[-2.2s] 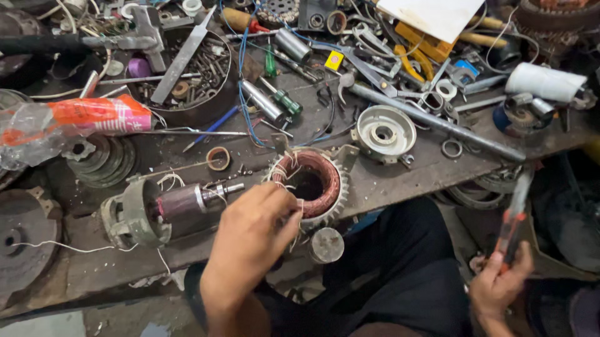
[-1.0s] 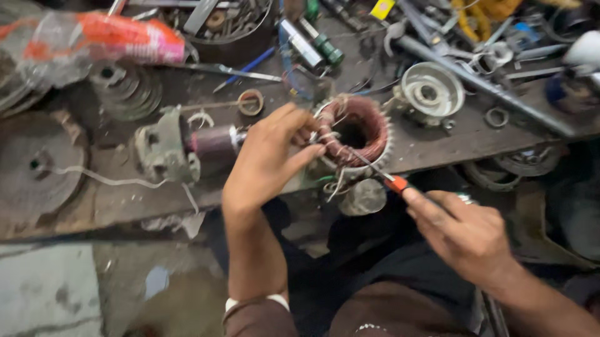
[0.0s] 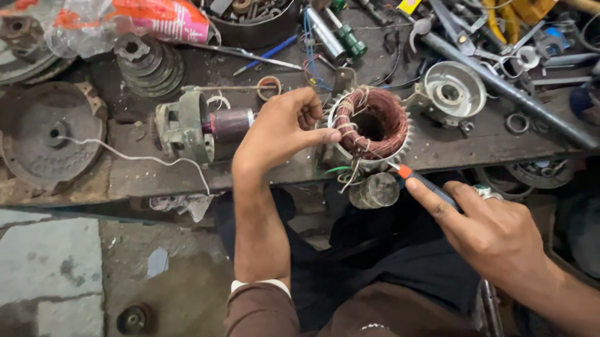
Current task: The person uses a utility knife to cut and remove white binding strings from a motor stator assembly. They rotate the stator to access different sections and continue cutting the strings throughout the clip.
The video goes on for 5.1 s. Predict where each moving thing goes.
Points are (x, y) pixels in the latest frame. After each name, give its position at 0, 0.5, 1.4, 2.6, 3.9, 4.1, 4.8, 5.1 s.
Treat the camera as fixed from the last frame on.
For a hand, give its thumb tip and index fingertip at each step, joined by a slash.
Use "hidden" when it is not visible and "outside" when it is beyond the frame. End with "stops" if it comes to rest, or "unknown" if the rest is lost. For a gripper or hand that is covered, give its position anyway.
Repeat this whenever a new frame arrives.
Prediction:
orange and black utility knife: (407, 173) (406, 175) (406, 165) (420, 173) (435, 176) stops
left hand: (337, 139)/(313, 120) (339, 137)/(321, 115) (338, 134)/(319, 111) (337, 134)/(319, 110) (364, 149)/(358, 143) (365, 149)/(358, 141) (363, 147)/(350, 144) (363, 147)/(322, 146)
right hand: (449, 211)/(412, 180) (451, 219)/(409, 177) (437, 200)/(412, 173) (445, 200)/(421, 178) (450, 201)/(444, 181) (448, 201)/(442, 177) (452, 202)/(444, 179) (453, 207)/(441, 176)

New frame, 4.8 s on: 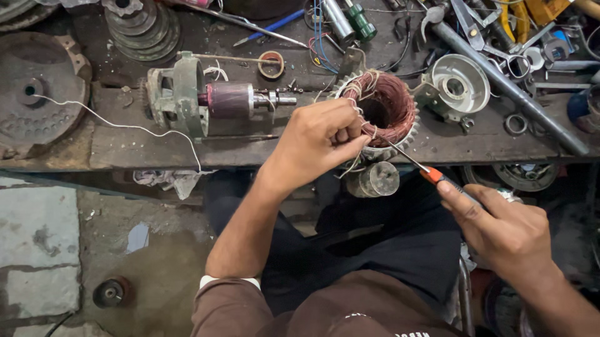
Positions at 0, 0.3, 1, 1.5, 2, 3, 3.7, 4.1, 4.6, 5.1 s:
orange and black utility knife: (434, 176) (432, 173) (415, 163) (437, 138) (489, 166) (478, 126) (467, 127) (475, 102) (466, 104) (469, 104)
white binding string: (372, 134) (372, 131) (365, 135) (370, 109) (356, 107) (372, 122) (361, 123) (361, 132) (351, 113) (353, 128)
left hand: (366, 138)/(352, 134) (365, 139)/(321, 133) (366, 142)/(311, 133) (368, 137)/(332, 129) (346, 118)/(350, 96) (371, 120)/(376, 109) (360, 130)/(361, 116) (362, 142)/(343, 133) (344, 112)/(343, 102) (351, 128)/(345, 124)
right hand: (447, 202)/(443, 178) (448, 207)/(441, 175) (427, 199)/(426, 160) (438, 167)/(452, 125) (479, 187)/(511, 159) (450, 149)/(492, 128) (443, 151)/(484, 134) (451, 131)/(486, 112) (445, 133)/(477, 113) (446, 133)/(478, 117)

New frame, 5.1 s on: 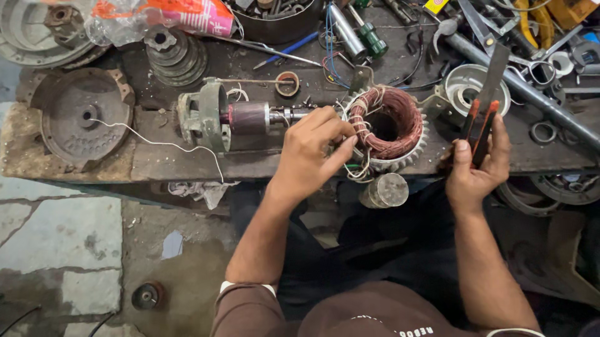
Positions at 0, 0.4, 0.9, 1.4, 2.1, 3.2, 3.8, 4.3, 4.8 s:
orange and black utility knife: (484, 112) (481, 111) (475, 112) (472, 110) (470, 111) (472, 113) (470, 115) (469, 113) (465, 135)
white binding string: (357, 140) (355, 135) (358, 129) (349, 131) (352, 135) (360, 138) (342, 135) (328, 132) (328, 132)
left hand: (354, 141)/(348, 137) (352, 138)/(345, 135) (352, 138)/(358, 126) (349, 140)/(345, 132) (347, 145)/(340, 138) (358, 143)/(353, 139) (419, 192)/(393, 178) (446, 284)/(460, 270) (444, 283)/(462, 251)
right hand: (462, 142)/(495, 125) (465, 143)/(495, 117) (462, 147)/(489, 116) (457, 145)/(485, 121) (458, 145)/(483, 121) (461, 146)/(487, 117) (460, 145)/(484, 120) (456, 152)/(482, 127) (454, 166)/(479, 139)

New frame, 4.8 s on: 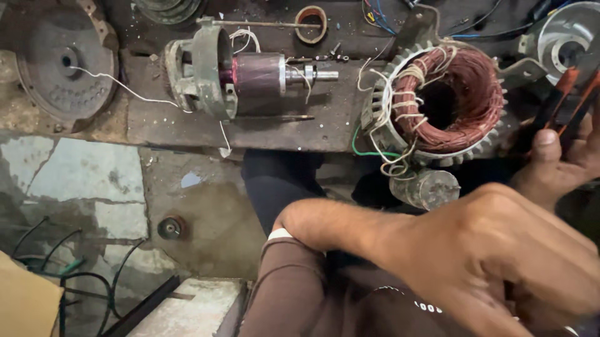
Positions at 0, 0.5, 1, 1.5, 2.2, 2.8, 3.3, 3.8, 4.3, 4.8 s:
orange and black utility knife: (577, 89) (549, 118) (558, 105) (593, 98) (574, 69) (551, 71) (563, 67) (565, 80) (554, 86) (562, 79)
white binding string: (378, 84) (378, 84) (378, 84) (378, 84) (378, 84) (410, 93) (401, 93) (424, 94) (400, 89) (432, 118)
left hand: outside/(569, 303) outside/(558, 294) outside/(531, 291) outside/(563, 312) (393, 132)/(376, 99) (409, 111)/(408, 98) (397, 108)/(389, 95) (418, 116)/(419, 99) (400, 78)/(388, 72) (429, 129)/(449, 104)
right hand: (544, 135)/(595, 97) (528, 147)/(586, 106) (537, 146)/(596, 103) (548, 138)/outside (538, 124)/(582, 86) (526, 116)/(573, 80) (530, 119)/(575, 87) (537, 119)/(583, 84) (528, 127)/(578, 88) (534, 121)/(587, 84)

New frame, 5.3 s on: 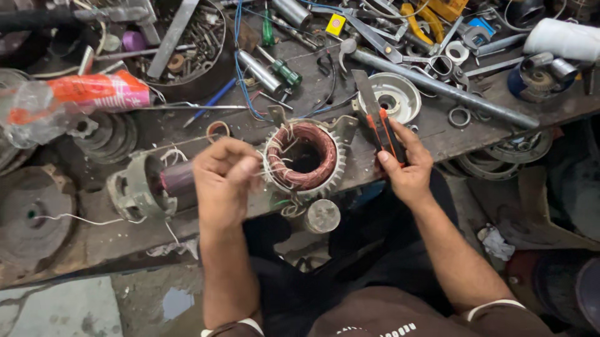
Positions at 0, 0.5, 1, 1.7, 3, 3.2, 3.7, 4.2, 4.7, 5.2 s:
orange and black utility knife: (379, 124) (373, 122) (378, 122) (381, 116) (351, 172) (348, 175) (331, 183) (329, 178) (327, 182) (343, 165)
motor stator with copper windings: (303, 157) (303, 157) (303, 157) (303, 157) (303, 157) (303, 157) (303, 157) (303, 157) (292, 154) (313, 142)
white binding string: (263, 168) (274, 185) (268, 158) (193, 169) hidden hidden hidden hidden hidden hidden
left hand: (253, 159)/(254, 156) (278, 197)/(262, 206) (254, 164)/(268, 160) (197, 151)/(149, 128) (268, 177)/(256, 162) (270, 172)/(261, 164) (267, 169)/(257, 162) (269, 167)/(262, 160) (291, 198)/(265, 118) (333, 181)/(280, 122)
right hand: (382, 154)/(394, 121) (375, 154)/(386, 124) (377, 154)/(392, 125) (384, 151)/(397, 117) (382, 199)/(359, 160) (376, 202)/(358, 163) (359, 211)/(336, 174) (359, 211)/(336, 172) (359, 214)/(335, 173) (384, 195)/(355, 163)

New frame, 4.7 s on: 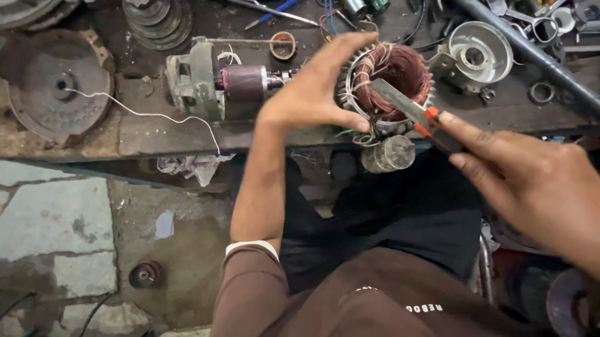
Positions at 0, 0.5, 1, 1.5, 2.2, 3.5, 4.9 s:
orange and black utility knife: (428, 123) (445, 111) (465, 119) (462, 128) (473, 130) (465, 136) (458, 130)
motor stator with copper windings: (389, 86) (409, 81) (412, 83) (411, 85) stops
left hand: (373, 134)/(377, 36) (416, 129)/(384, 47) (414, 124)/(371, 64) (415, 127)/(375, 65) (414, 128)/(375, 67) (407, 132)/(374, 67) (407, 131)/(374, 66)
right hand: (452, 164)/(447, 113) (480, 152)/(465, 109) (504, 162)/(488, 117) (501, 166)/(489, 124) (514, 170)/(498, 126) (502, 178)/(490, 134) (494, 166)/(479, 125)

